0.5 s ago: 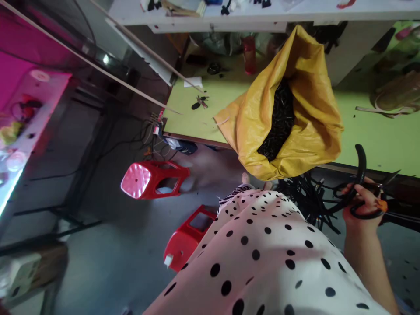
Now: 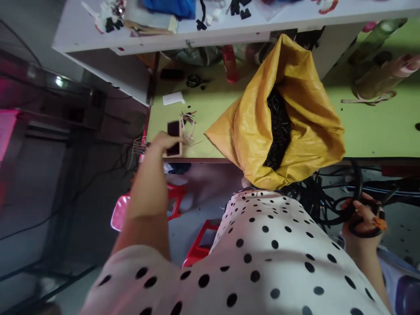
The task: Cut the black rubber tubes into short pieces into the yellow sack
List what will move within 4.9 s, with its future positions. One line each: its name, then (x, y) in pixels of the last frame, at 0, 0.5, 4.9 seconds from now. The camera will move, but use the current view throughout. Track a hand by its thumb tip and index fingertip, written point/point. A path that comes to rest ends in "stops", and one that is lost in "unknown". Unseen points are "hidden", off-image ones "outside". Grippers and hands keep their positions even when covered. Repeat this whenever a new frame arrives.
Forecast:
black scissors with orange-wrapped handle: (374, 200) (360, 209) hidden
long black rubber tube: (356, 183) (345, 184) hidden
smartphone in pink case: (173, 138) (190, 144) (190, 142)
left hand: (184, 137)/(173, 139) (200, 148)/(185, 143) unknown

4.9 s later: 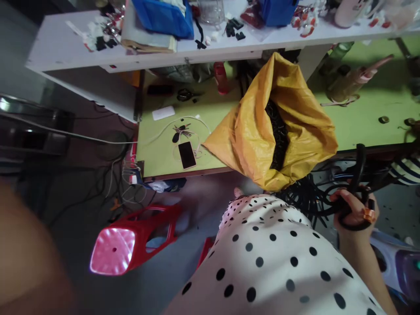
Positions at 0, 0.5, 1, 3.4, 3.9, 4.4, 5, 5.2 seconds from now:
black scissors with orange-wrapped handle: hidden (370, 215) (334, 164) (273, 174) (283, 171) (323, 159) (327, 158) (324, 163)
long black rubber tube: hidden (364, 191) (322, 148) (282, 172) (291, 172) (291, 152) (289, 149) (283, 149)

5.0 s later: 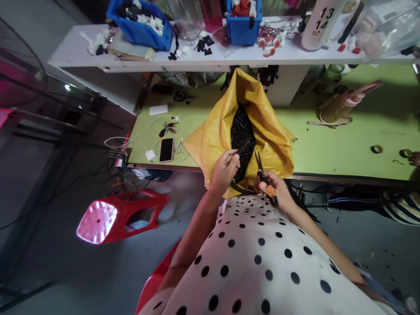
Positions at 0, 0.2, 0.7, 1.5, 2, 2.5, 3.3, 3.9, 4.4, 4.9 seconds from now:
black scissors with orange-wrapped handle: (264, 178) (262, 183) (255, 182) (252, 175) (247, 173) (250, 171) (252, 172) (255, 172) (252, 173) (250, 169)
long black rubber tube: (232, 162) (225, 160) (229, 166) (232, 166) (228, 163) (234, 166) (225, 150) (230, 154) (231, 161) (232, 163)
left hand: (241, 153)/(238, 154) (234, 157)/(232, 156) (238, 164)/(236, 160) (239, 164)/(241, 160) (233, 160)/(235, 157) (239, 164)/(242, 161) (226, 138)/(222, 140) (238, 151)/(236, 148) (239, 158)/(241, 154) (239, 162)/(241, 157)
right hand: (256, 186)/(259, 181) (256, 189)/(257, 187) (246, 189)/(255, 188) (243, 178)/(256, 183) (238, 174)/(255, 179) (239, 172)/(252, 178) unknown

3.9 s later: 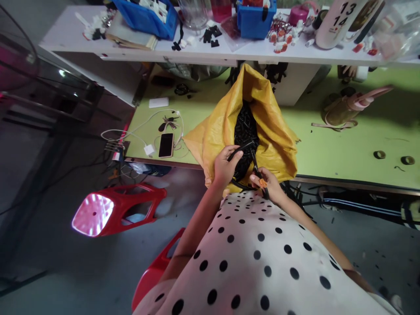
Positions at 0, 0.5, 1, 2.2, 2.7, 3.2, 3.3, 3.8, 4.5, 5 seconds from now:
black scissors with orange-wrapped handle: (258, 174) (255, 174) (253, 171) (257, 171) (257, 174) (252, 170) (252, 172) (248, 172) (257, 174) (256, 172)
long black rubber tube: (234, 154) (234, 162) (235, 163) (233, 142) (235, 148) (237, 155) (236, 158) (234, 157) (233, 158) (236, 162)
left hand: (242, 152)/(240, 149) (243, 159)/(244, 155) (242, 162)/(244, 158) (237, 134)/(234, 134) unknown
right hand: (248, 178)/(255, 178) (246, 178)/(254, 181) (244, 173)/(255, 181) (244, 174)/(254, 171) (246, 175)/(259, 182) (241, 174)/(252, 178) (240, 176)/(252, 180) (244, 187)/(249, 178) (249, 181)/(256, 180) (250, 176)/(256, 179)

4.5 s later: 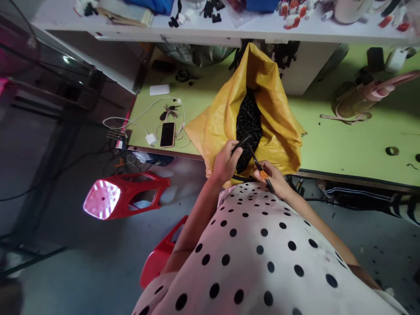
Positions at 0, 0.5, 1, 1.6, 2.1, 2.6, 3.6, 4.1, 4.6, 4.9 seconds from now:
black scissors with orange-wrapped handle: (259, 167) (258, 165) (254, 165) (255, 161) (255, 167) (261, 164) (297, 195) (282, 182) (266, 169) (263, 167)
left hand: (240, 148)/(241, 148) (244, 151)/(245, 149) (240, 148)/(242, 148) (238, 142)/(236, 142) (244, 137)/(241, 137) (244, 149)/(247, 145) (235, 143)/(236, 140) (242, 147)/(241, 150) (239, 151)/(240, 152) (239, 150)/(239, 151)
right hand: (251, 174)/(257, 173) (251, 169)/(258, 172) (244, 167)/(260, 170) (243, 166)/(256, 166) (243, 171)/(255, 166) (250, 166)/(259, 169) (289, 196)/(289, 205) unknown

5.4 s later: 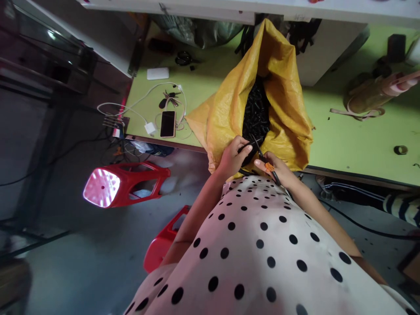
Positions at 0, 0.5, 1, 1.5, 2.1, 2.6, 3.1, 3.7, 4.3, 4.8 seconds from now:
long black rubber tube: (241, 149) (240, 147) (241, 145) (237, 138) (245, 146) (242, 151) (242, 151) (237, 146) (239, 148) (242, 146)
left hand: (249, 147)/(247, 147) (249, 143)/(247, 144) (248, 143)/(248, 145) (244, 131)/(240, 136) (254, 142)/(252, 137) (250, 149)/(254, 145) (248, 149)/(253, 145) (243, 145)/(246, 142) (246, 146)/(243, 143) (250, 146)/(249, 141)

